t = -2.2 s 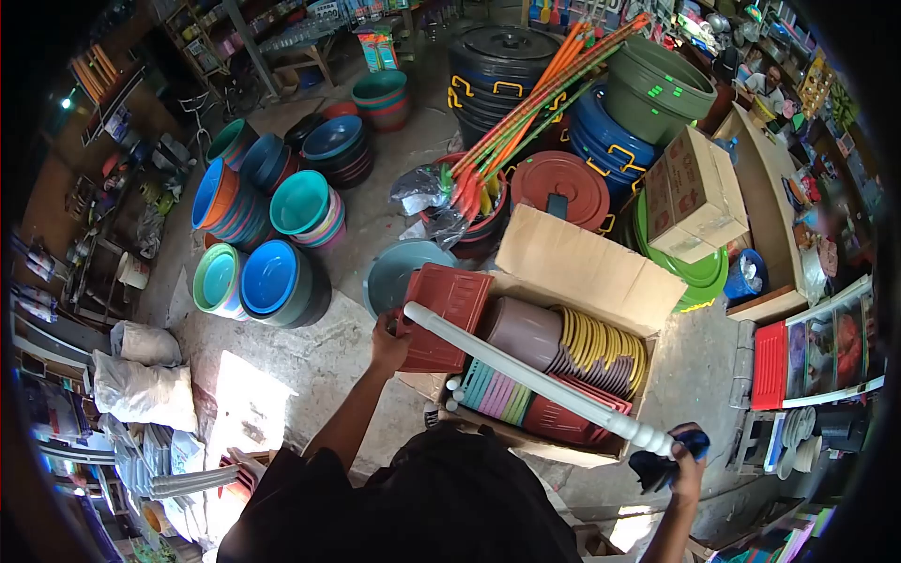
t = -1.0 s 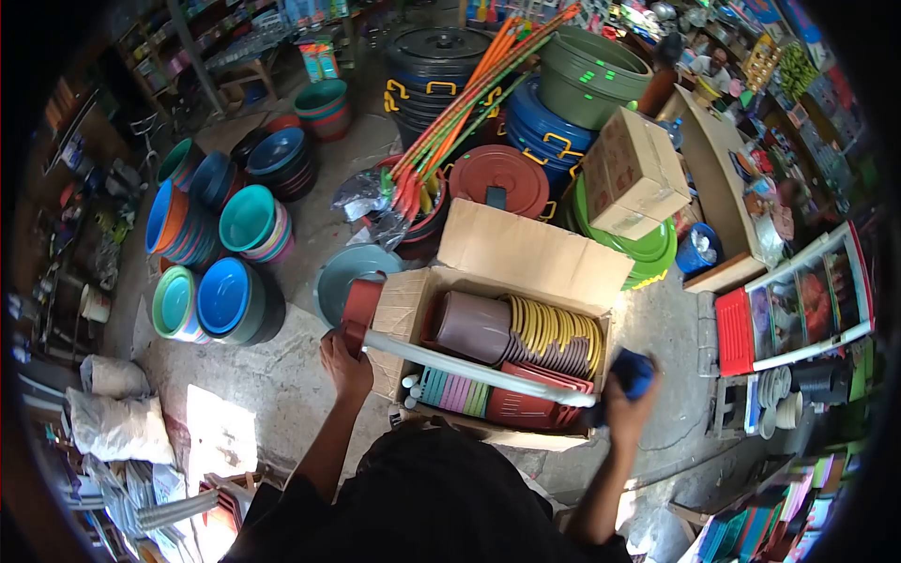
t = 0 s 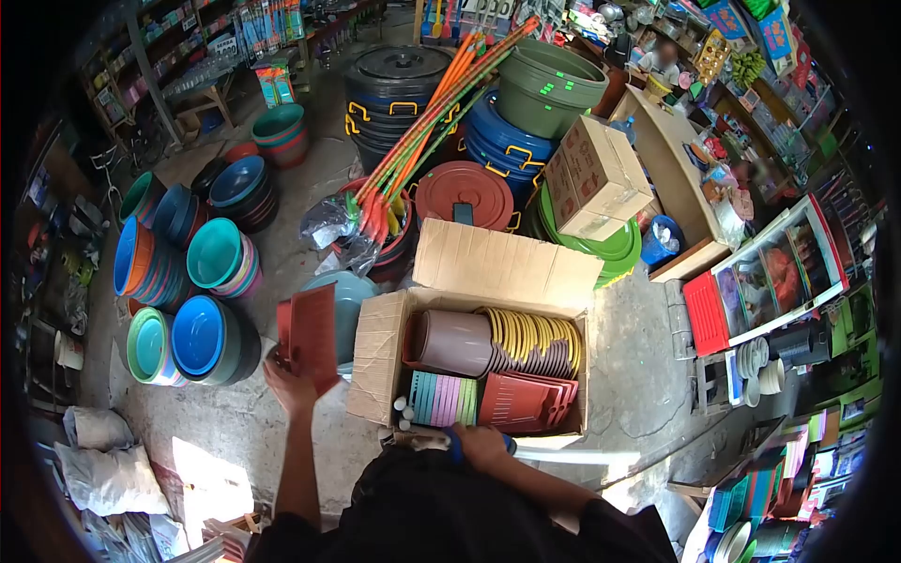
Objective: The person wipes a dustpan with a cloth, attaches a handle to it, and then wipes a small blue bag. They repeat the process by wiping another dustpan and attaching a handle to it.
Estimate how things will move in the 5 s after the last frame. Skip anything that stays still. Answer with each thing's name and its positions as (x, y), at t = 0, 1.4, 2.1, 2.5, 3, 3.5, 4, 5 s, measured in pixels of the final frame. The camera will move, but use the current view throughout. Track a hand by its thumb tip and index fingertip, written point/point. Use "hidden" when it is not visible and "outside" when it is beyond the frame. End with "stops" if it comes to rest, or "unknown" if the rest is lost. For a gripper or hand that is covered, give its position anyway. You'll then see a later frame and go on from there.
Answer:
red dustpan with long white handle: (317, 345) (442, 361) (418, 407) (406, 394) (409, 388) (395, 383) (398, 363) (405, 372)
blue cloth with dark edging: (465, 443) (477, 373) (467, 422) (579, 403) (631, 381) (632, 380) (644, 377) (670, 390)
left hand: (295, 361)/(281, 349) (414, 372)/(418, 344) (388, 406)/(393, 386) (344, 396)/(340, 374) (351, 393)/(349, 369) (356, 385)/(345, 361) (356, 372)/(338, 352) (352, 373)/(341, 348)
right hand: (457, 447)/(461, 427) (455, 383)/(468, 366) (458, 443)/(460, 416) (575, 411)/(583, 388) (637, 380)/(638, 370) (647, 374)/(639, 370) (656, 368)/(649, 364) (680, 385)/(676, 375)

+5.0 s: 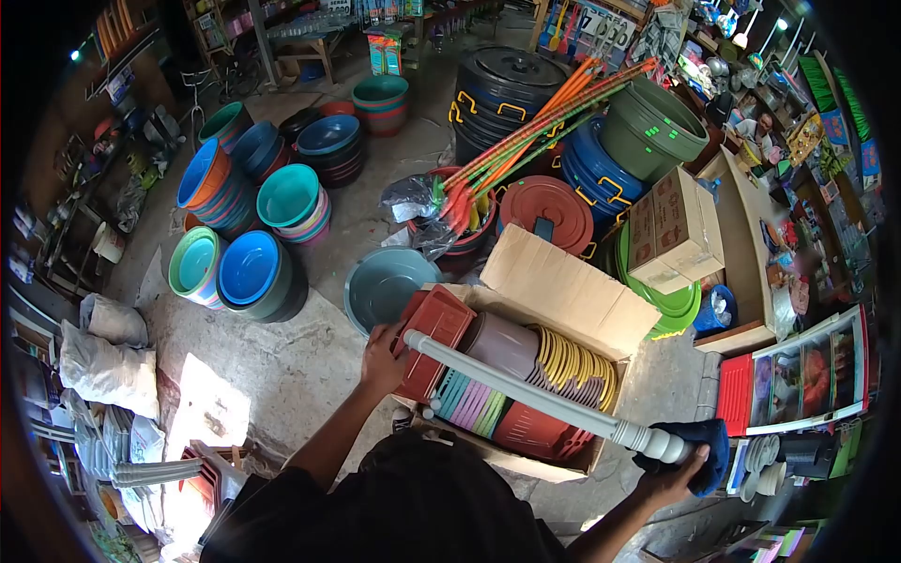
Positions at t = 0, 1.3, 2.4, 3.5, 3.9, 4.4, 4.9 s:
red dustpan with long white handle: (465, 365) (431, 352) (428, 364) (267, 422) (227, 414) (166, 402) (157, 437)
blue cloth with dark edging: (695, 452) (459, 389) (648, 432) (238, 302) (168, 275) (87, 277) (51, 358)
left hand: (405, 350)/(402, 323) (426, 383)/(434, 356) (369, 354)/(369, 331) (193, 441)/(180, 433) (159, 427)/(151, 427) (122, 412)/(115, 420) (132, 448)/(138, 457)
right hand: (706, 449)/(704, 440) (449, 424)/(473, 370) (632, 437)/(640, 412) (231, 304)/(240, 295) (166, 286)/(170, 272) (86, 282)/(86, 280) (53, 362)/(53, 363)

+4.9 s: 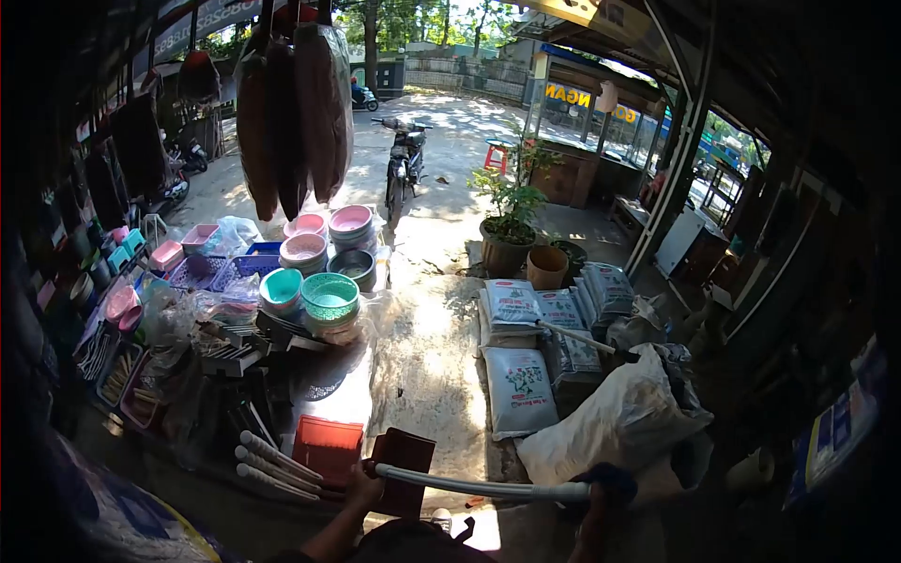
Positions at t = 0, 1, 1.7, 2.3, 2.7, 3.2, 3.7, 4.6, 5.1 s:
red dustpan with long white handle: (425, 479) (318, 444) (311, 462) stops
blue cloth with dark edging: (608, 486) (283, 352) (247, 419) (313, 387) (350, 442) outside outside hidden hidden
left hand: (381, 472)/(368, 465) (250, 425)/(217, 419) (257, 438)/(236, 443) (279, 432)/(251, 433) (367, 443)/(343, 452) outside outside unknown
right hand: (592, 489)/(594, 483) (286, 362)/(274, 349) (258, 425)/(241, 409) (312, 388)/(298, 381) (358, 437)/(366, 448) outside outside unknown

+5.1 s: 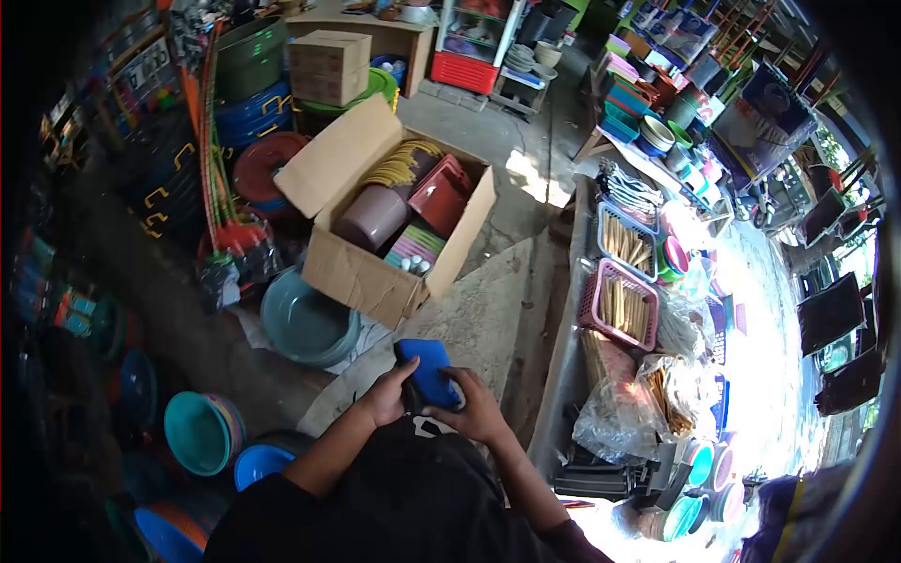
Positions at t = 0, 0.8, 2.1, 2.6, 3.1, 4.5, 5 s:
blue cloth with dark edging: (427, 374) (526, 216) (462, 108) (447, 118) (445, 90) (476, 63) (471, 58)
left hand: (415, 356)/(436, 362) (470, 195)/(491, 199) (461, 101)/(465, 100) (404, 125)/(416, 125) (464, 103)/(446, 98) (458, 72)/(458, 76) (471, 59)/(469, 69)
right hand: (432, 407)/(447, 371) (573, 212)/(562, 212) (500, 122)/(501, 122) (465, 100)/(462, 100) (453, 88)/(437, 85) (471, 45)/(468, 42) (466, 45)/(461, 41)

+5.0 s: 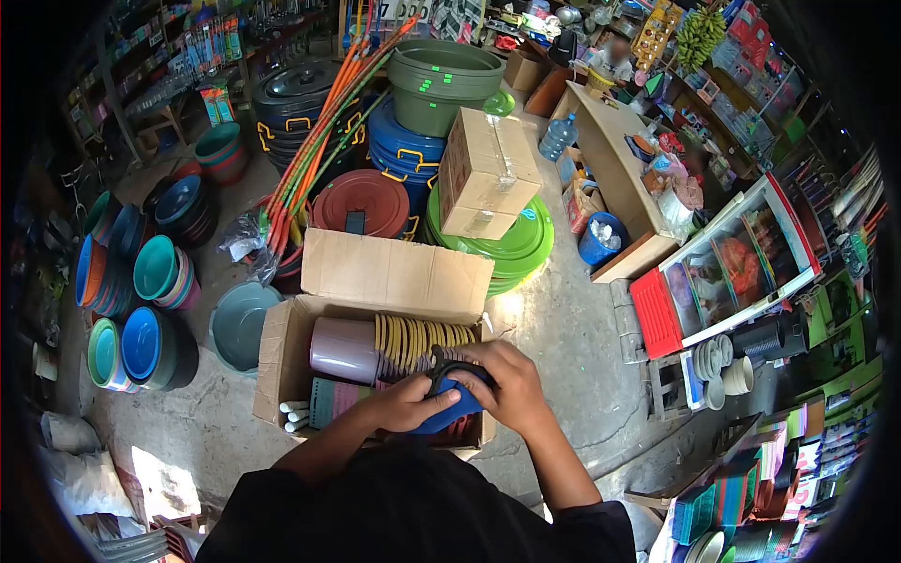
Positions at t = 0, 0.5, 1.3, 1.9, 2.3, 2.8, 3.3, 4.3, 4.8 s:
blue cloth with dark edging: (453, 396) (443, 370) (483, 326) (477, 298) (460, 314) (452, 289) (387, 329) (401, 348) (383, 333)
left hand: (457, 396)/(463, 395) (436, 389)/(438, 378) (426, 356)/(415, 339) (429, 298)/(433, 306) (400, 320)/(401, 303) (375, 282)/(382, 266) (403, 281)/(410, 269) (407, 308)/(420, 310) (371, 308)/(380, 305)
right hand: (463, 371)/(467, 356) (455, 357)/(458, 342) (534, 293)/(543, 281) (550, 234)/(556, 228) (558, 261)/(557, 253) (541, 255)/(537, 257) (350, 386)/(353, 364) (426, 316)/(434, 306) (417, 363)/(418, 354)

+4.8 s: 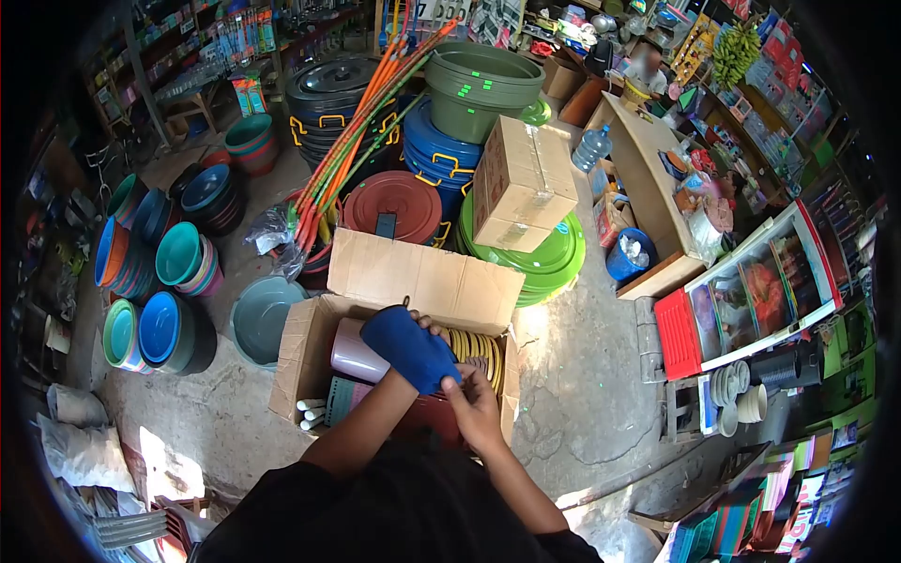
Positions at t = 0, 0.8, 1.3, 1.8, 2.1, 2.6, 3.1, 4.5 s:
blue cloth with dark edging: (412, 348) (393, 355) (432, 391) (461, 396) (458, 382) (454, 385) (454, 402) (495, 445)
left hand: (401, 319)/(411, 318) (380, 306)/(387, 301) (424, 328)/(460, 334) (444, 361)/(442, 330) (435, 363)/(444, 364) (445, 373)/(438, 354) (441, 363)/(445, 363) (488, 445)/(478, 427)
right hand: (446, 381)/(448, 372) (410, 417)/(418, 408) (491, 363)/(447, 370) (488, 396)/(470, 372) (496, 393)/(478, 371) (491, 398)/(474, 375) (469, 404)/(457, 391) (514, 450)/(497, 438)

